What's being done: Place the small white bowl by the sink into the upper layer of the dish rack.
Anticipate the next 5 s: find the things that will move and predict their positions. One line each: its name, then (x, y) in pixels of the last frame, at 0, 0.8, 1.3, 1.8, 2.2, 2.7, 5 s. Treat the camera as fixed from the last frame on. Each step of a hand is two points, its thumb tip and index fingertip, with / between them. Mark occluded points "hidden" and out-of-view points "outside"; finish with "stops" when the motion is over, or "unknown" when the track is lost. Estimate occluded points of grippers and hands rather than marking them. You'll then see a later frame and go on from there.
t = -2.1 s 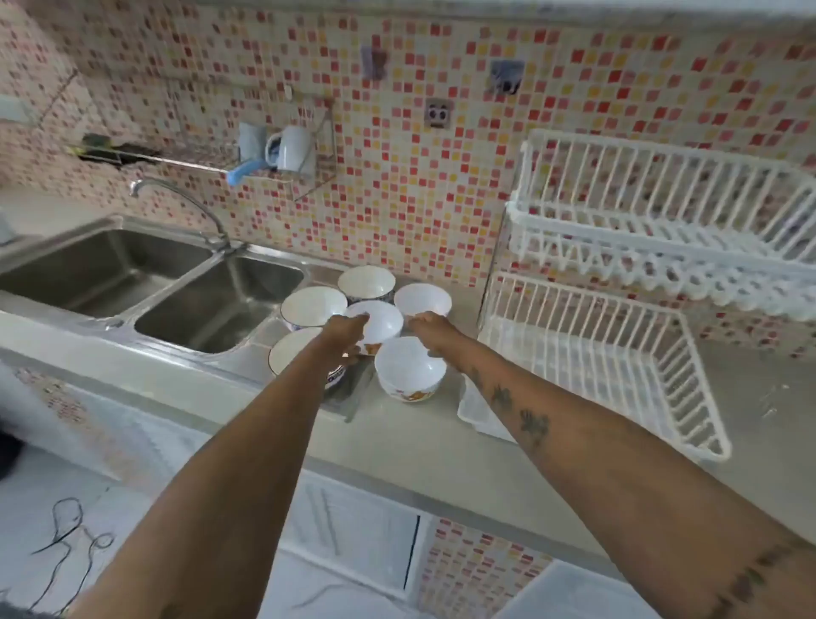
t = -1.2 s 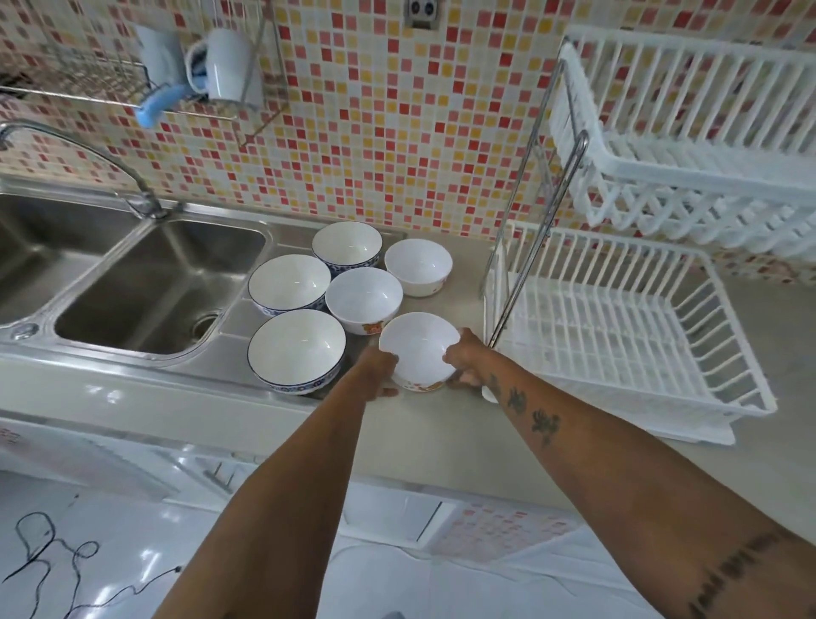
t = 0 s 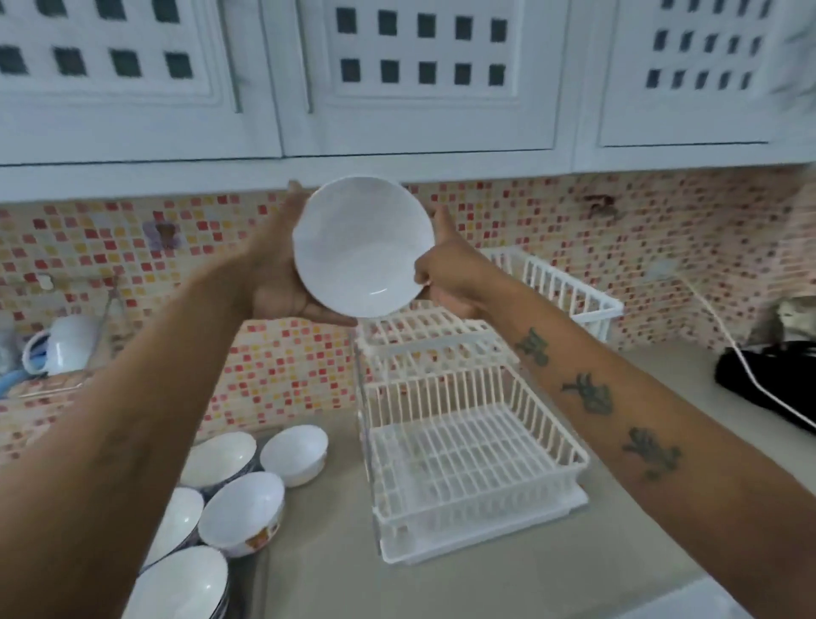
small white cartoon bowl: (363, 246) (526, 255) (530, 301) (528, 302) (514, 309) stops
small white cartoon bowl: (242, 513) (242, 513) (242, 513) (242, 513) (242, 513) (242, 513) (284, 286)
left hand: (295, 185)/(359, 229) (528, 261)/(527, 257) (529, 325)/(505, 290) (539, 327)/(501, 296) (452, 248)/(433, 250) (192, 364)/(199, 372) unknown
right hand: (424, 278)/(406, 209) (522, 227)/(517, 255) (513, 284)/(509, 281) (507, 289)/(503, 282) (482, 231)/(479, 244) (232, 341)/(230, 351) (354, 288)/(341, 220)

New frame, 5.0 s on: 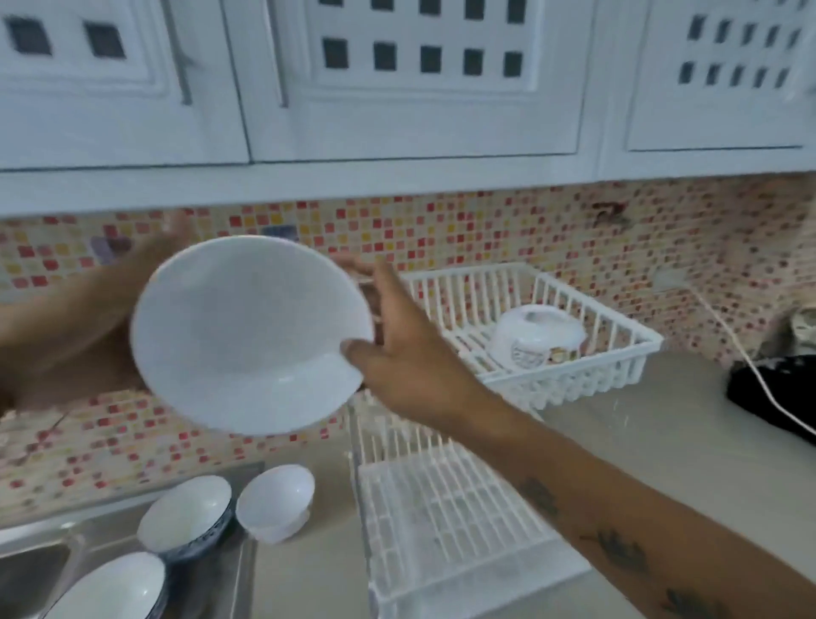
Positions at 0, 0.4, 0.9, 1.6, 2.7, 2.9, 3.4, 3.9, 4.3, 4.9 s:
small white cartoon bowl: (252, 334) (516, 244) (545, 311) (526, 328) (525, 339) stops
small white cartoon bowl: (275, 503) (275, 503) (275, 503) (275, 503) (275, 503) (275, 503) (271, 501) (274, 502) (247, 471) (151, 317)
right hand: (345, 343)/(327, 252) (569, 246)/(541, 184) (569, 278)/(548, 284) (552, 300)/(541, 296) (225, 427)/(245, 440) (269, 448)/(288, 467) (293, 475)/(323, 475) (300, 500)/(309, 484) (280, 468)/(286, 451) (238, 341)/(244, 296)

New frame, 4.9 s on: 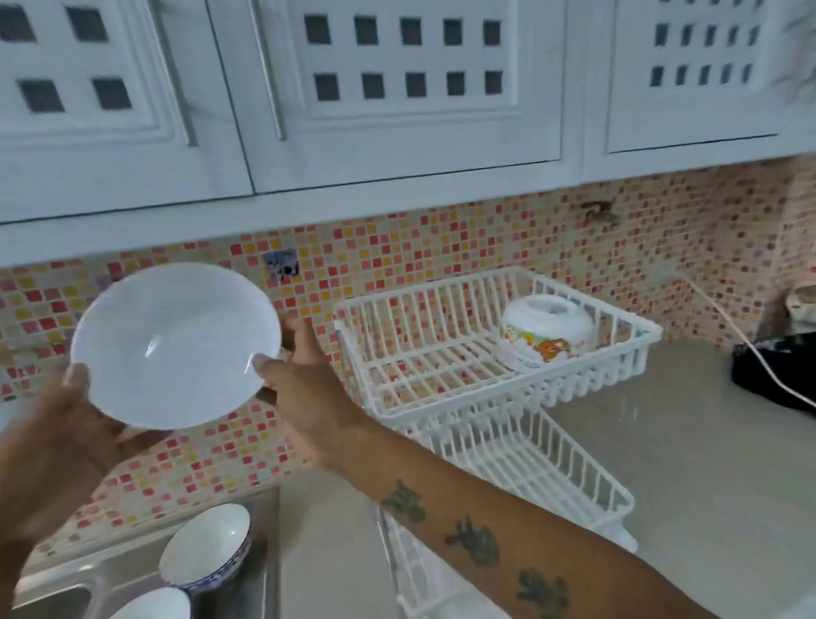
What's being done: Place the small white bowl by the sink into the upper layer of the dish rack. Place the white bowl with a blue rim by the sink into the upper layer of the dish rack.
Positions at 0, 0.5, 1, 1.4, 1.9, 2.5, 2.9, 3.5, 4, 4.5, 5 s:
small white cartoon bowl: (176, 346) (528, 217) (573, 292) (558, 317) (539, 323) stops
right hand: (257, 363)/(259, 319) (601, 149)/(534, 207) (578, 239)/(563, 276) (567, 288)/(557, 294) (560, 294)/(550, 295) (559, 280)/(547, 285) (564, 296)/(542, 286) (433, 237)/(435, 236) (150, 537)/(141, 535) outside outside

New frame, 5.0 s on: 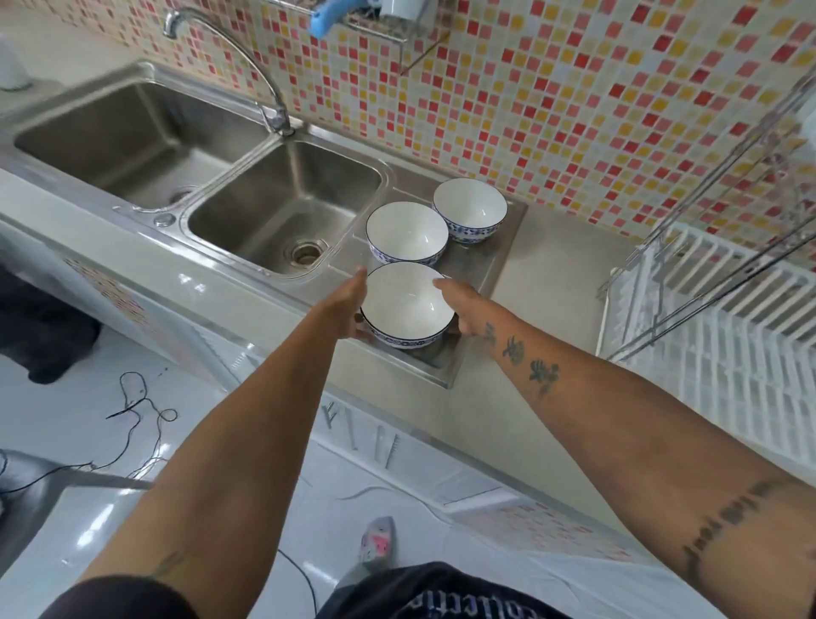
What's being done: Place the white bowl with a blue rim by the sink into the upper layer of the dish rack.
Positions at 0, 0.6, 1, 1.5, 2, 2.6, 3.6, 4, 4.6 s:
blue-rimmed white bowl: (407, 305) (412, 301) (499, 140) outside outside outside outside outside outside
left hand: (364, 264)/(381, 288) (370, 261)/(393, 287) (441, 100)/(488, 111) outside outside outside outside outside outside/(619, 38)
right hand: (429, 282)/(425, 285) (443, 283)/(437, 283) (597, 44)/(585, 80) outside unknown

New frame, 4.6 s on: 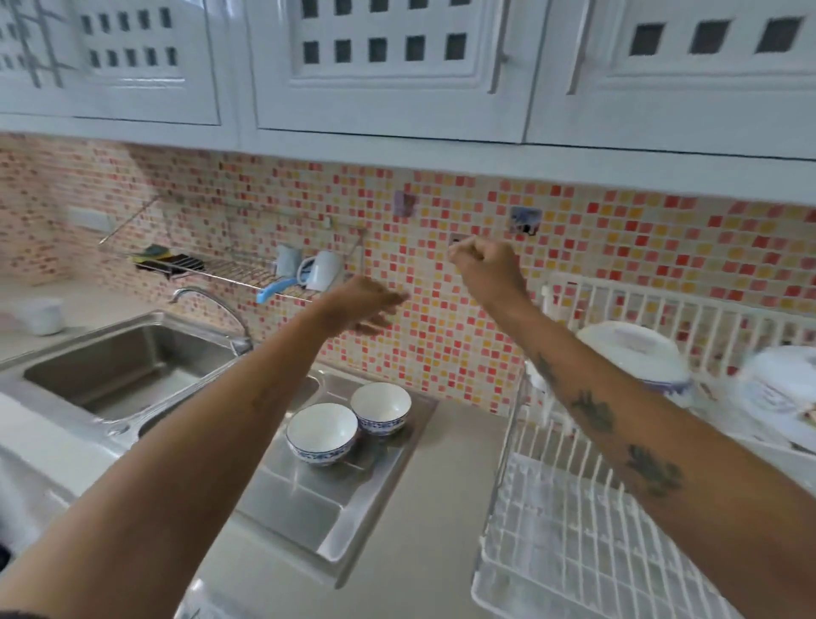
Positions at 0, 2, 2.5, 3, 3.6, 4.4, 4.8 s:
blue-rimmed white bowl: (321, 433) (313, 394) (380, 275) (622, 235) (681, 259) (654, 340) (645, 353)
left hand: (405, 295)/(397, 308) (281, 368)/(297, 396) unknown
right hand: (455, 248)/(448, 265) (345, 410)/(346, 402) (440, 293)/(430, 270) (702, 261)/(684, 202) (782, 215)/(688, 276) (670, 312)/(650, 323) (666, 331)/(648, 334)

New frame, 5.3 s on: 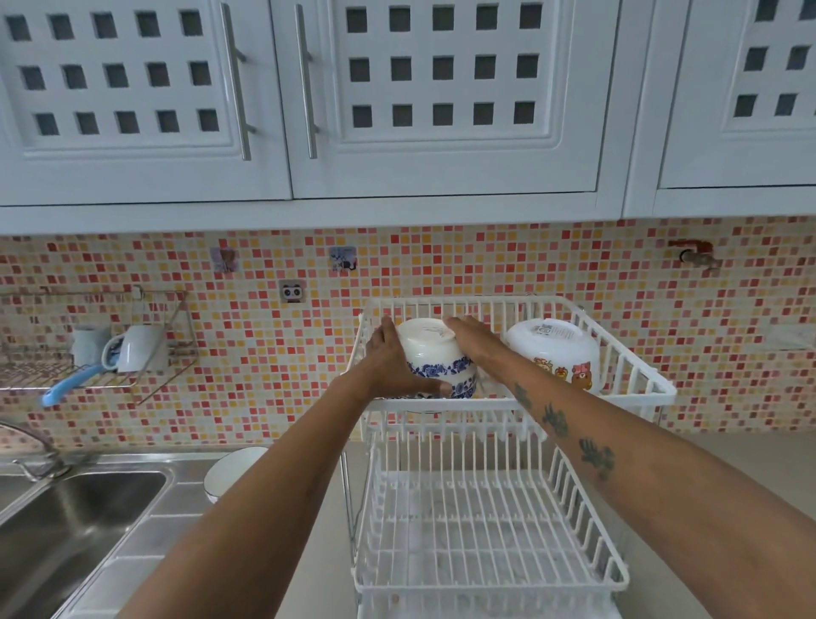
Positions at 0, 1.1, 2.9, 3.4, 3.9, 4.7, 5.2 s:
blue-rimmed white bowl: (233, 473) (233, 473) (220, 460) (183, 381) (341, 283) (442, 298) (431, 327)
left hand: (448, 386)/(383, 311) (154, 443)/(161, 465) (186, 450)/(209, 460) unknown
right hand: (444, 315)/(447, 322) (243, 423)/(260, 432) (242, 466)/(254, 443) (229, 392)/(245, 346) (402, 304)/(392, 234) (465, 261)/(453, 278) (449, 297)/(435, 298)

